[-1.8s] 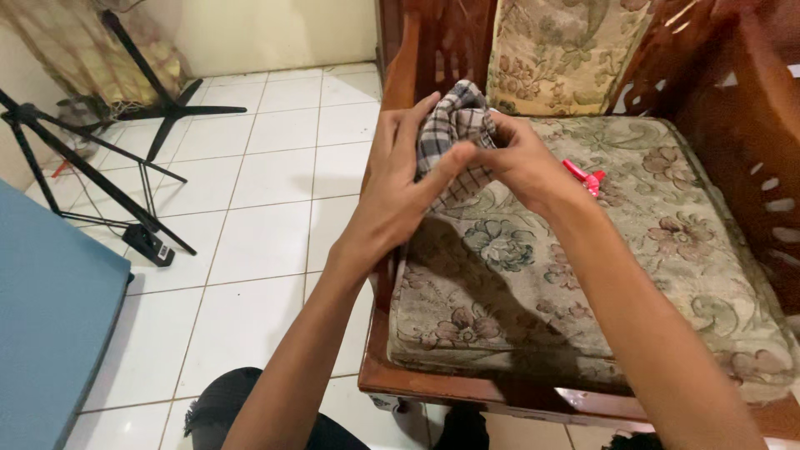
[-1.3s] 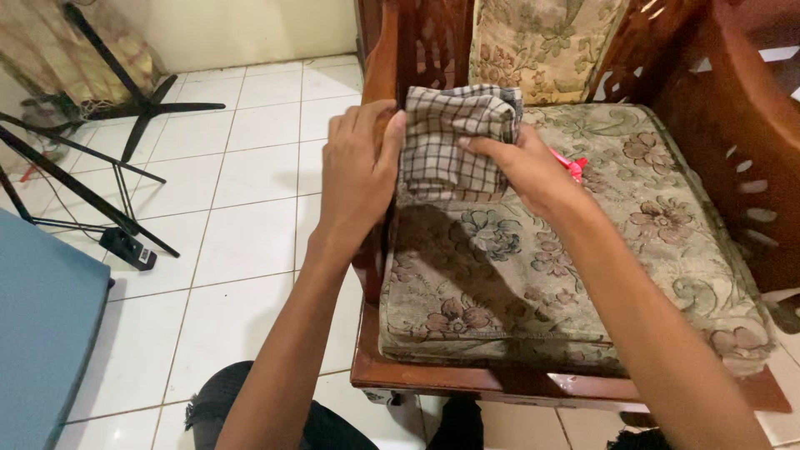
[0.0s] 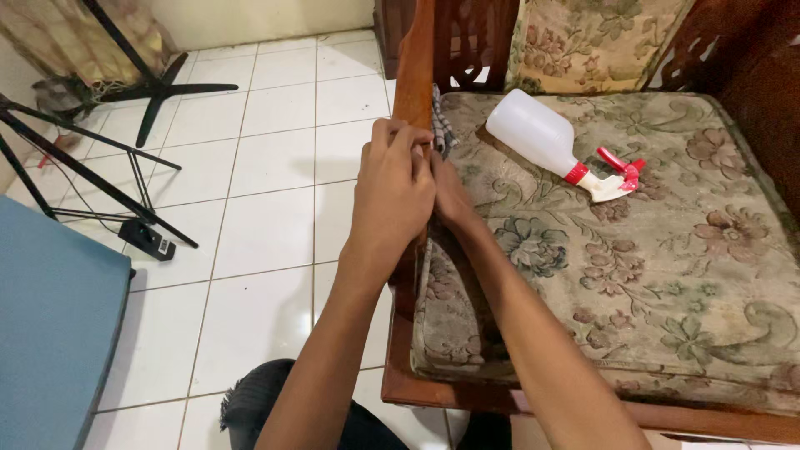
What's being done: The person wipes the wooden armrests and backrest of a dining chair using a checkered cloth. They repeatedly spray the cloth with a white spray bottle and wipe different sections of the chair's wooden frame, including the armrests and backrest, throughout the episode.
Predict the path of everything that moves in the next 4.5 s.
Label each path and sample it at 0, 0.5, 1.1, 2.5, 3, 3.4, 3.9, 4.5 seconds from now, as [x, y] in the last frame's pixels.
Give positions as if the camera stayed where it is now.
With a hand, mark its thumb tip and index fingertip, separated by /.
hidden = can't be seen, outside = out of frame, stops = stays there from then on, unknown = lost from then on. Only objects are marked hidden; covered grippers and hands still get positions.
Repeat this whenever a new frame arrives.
checkered cloth: [440, 127] [440, 210] [447, 200] [449, 150] [447, 191] [446, 221] [447, 235] [482, 169]
left hand: [420, 153]/[427, 140] [418, 153]/[429, 140] [424, 156]/[431, 141] [424, 155]/[423, 145] [429, 150]/[426, 144] [431, 155]/[429, 150] [438, 163]/[431, 150] [473, 185]/[456, 121]
right hand: [417, 153]/[411, 154] [444, 243]/[437, 215] [434, 210]/[430, 178] [469, 127]/[419, 140] [429, 181]/[418, 161] [435, 243]/[427, 193] [462, 241]/[450, 197] [505, 133]/[480, 108]

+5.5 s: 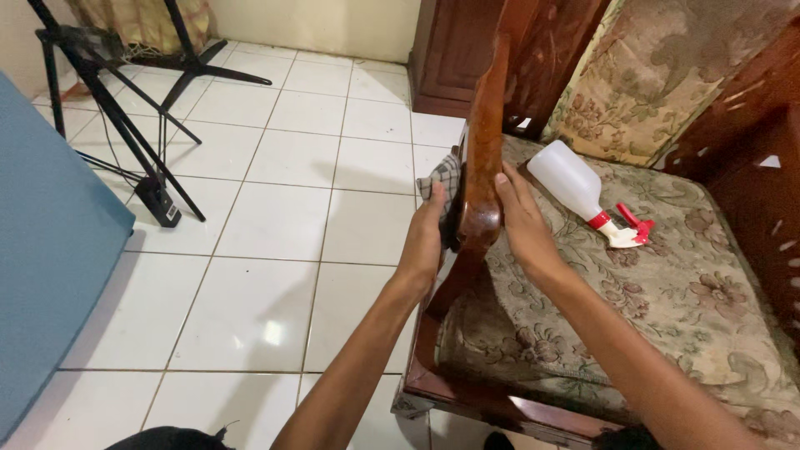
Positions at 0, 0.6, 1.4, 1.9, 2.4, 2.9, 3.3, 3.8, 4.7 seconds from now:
checkered cloth: [442, 183] [480, 135] [483, 136] [474, 103] [475, 129] [458, 122] [417, 194] [412, 200] [450, 193]
left hand: [438, 185]/[465, 191] [494, 148]/[491, 133] [495, 153]/[480, 108] [493, 123]/[471, 95] [489, 154]/[466, 112] [476, 123]/[443, 102] [416, 199]/[427, 197] [405, 209]/[427, 207] [444, 191]/[461, 193]
right hand: [503, 176]/[499, 161] [500, 209]/[495, 179] [509, 148]/[486, 144] [516, 121]/[497, 134] [530, 110]/[495, 121] [479, 144]/[478, 119] [458, 150]/[493, 116] [448, 147]/[488, 120] [476, 221]/[479, 207]

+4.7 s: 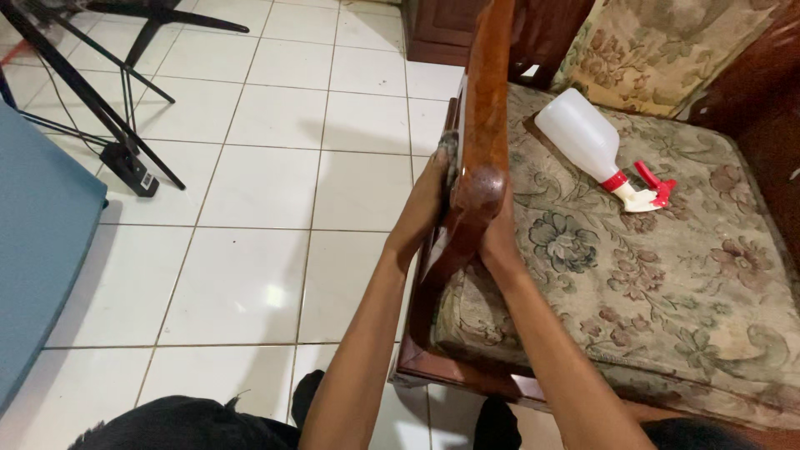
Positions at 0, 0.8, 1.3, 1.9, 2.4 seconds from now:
checkered cloth: [448, 153] [445, 138] [470, 98] [444, 118] [485, 174]
left hand: [441, 151]/[460, 152] [428, 126]/[446, 134] [482, 92]/[476, 83] [525, 156]/[504, 164] [459, 182]/[463, 150]
right hand: [478, 186]/[481, 168] [510, 159]/[490, 134] [497, 160]/[483, 126] [548, 181]/[518, 148] [519, 179]/[513, 143]

